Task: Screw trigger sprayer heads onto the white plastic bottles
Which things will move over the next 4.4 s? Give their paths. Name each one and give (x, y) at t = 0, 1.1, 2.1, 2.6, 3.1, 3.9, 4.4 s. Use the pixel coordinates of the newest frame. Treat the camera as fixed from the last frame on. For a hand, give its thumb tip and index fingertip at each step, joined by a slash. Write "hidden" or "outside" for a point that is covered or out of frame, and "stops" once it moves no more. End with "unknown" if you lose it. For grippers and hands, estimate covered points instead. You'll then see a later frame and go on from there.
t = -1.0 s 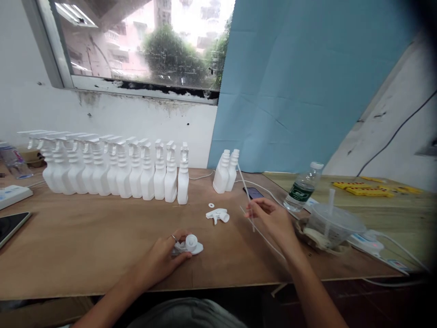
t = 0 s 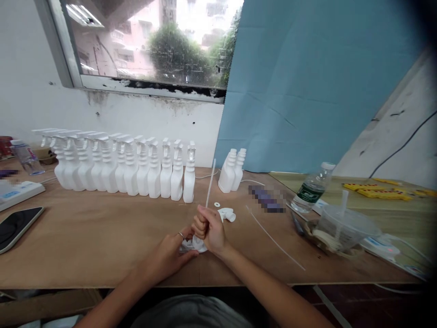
white trigger sprayer head: (196, 244) (192, 247) (372, 183) outside (378, 184) (222, 175) (224, 175)
thin translucent dip tube: (209, 193) (198, 199) (317, 159) (311, 164) (295, 182) hidden hidden
white plastic bottle: (227, 173) (227, 173) (229, 173) (227, 173) (232, 182) (216, 226) (216, 226)
left hand: (195, 251)/(198, 236) (196, 251)/(195, 239) (238, 159)/(230, 154) (234, 167)/(232, 158) (232, 187)/(242, 172) (210, 191)/(215, 178) (222, 172)/(222, 168)
right hand: (202, 204)/(211, 222) (195, 209)/(203, 226) (336, 188)/(360, 176) (419, 201)/(412, 185) (359, 192)/(352, 179) (224, 189)/(223, 179) (227, 190)/(218, 177)

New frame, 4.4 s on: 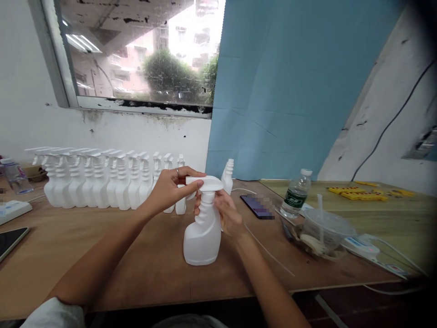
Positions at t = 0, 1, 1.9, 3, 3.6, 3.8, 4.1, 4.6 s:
white trigger sprayer head: (207, 186) (204, 189) (203, 188) (210, 161) (195, 164) stops
white plastic bottle: (203, 235) (198, 238) (199, 239) (200, 196) (191, 194) stops
white trigger sprayer head: (216, 224) (216, 224) (216, 224) (216, 224) (216, 224) (216, 224) (219, 225) (189, 258)
small white gasket ring: (209, 214) (209, 214) (209, 214) (209, 214) (209, 214) (209, 214) (209, 214) (206, 224)
left hand: (203, 183)/(205, 179) (199, 185)/(201, 183) (158, 217)/(167, 202) (173, 269)/(184, 257) (182, 264)/(189, 257) (199, 249)/(206, 231) (217, 244)/(222, 229) (187, 261)/(187, 253)
right hand: (210, 200)/(203, 188) (206, 197)/(201, 188) (187, 200)/(194, 204) (202, 173)/(206, 162) (190, 171)/(195, 166) (192, 174)/(194, 168) (206, 202)/(203, 200) (206, 227)/(205, 226)

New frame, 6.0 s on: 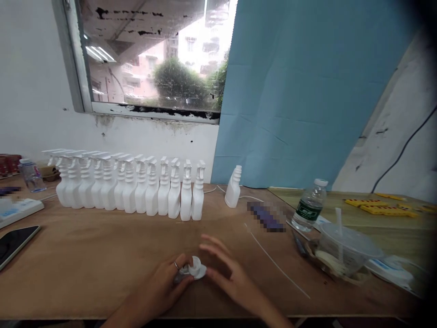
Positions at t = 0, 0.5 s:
thin translucent dip tube: (274, 263) (256, 247)
right hand: (212, 263)/(204, 248) (260, 247)/(261, 255)

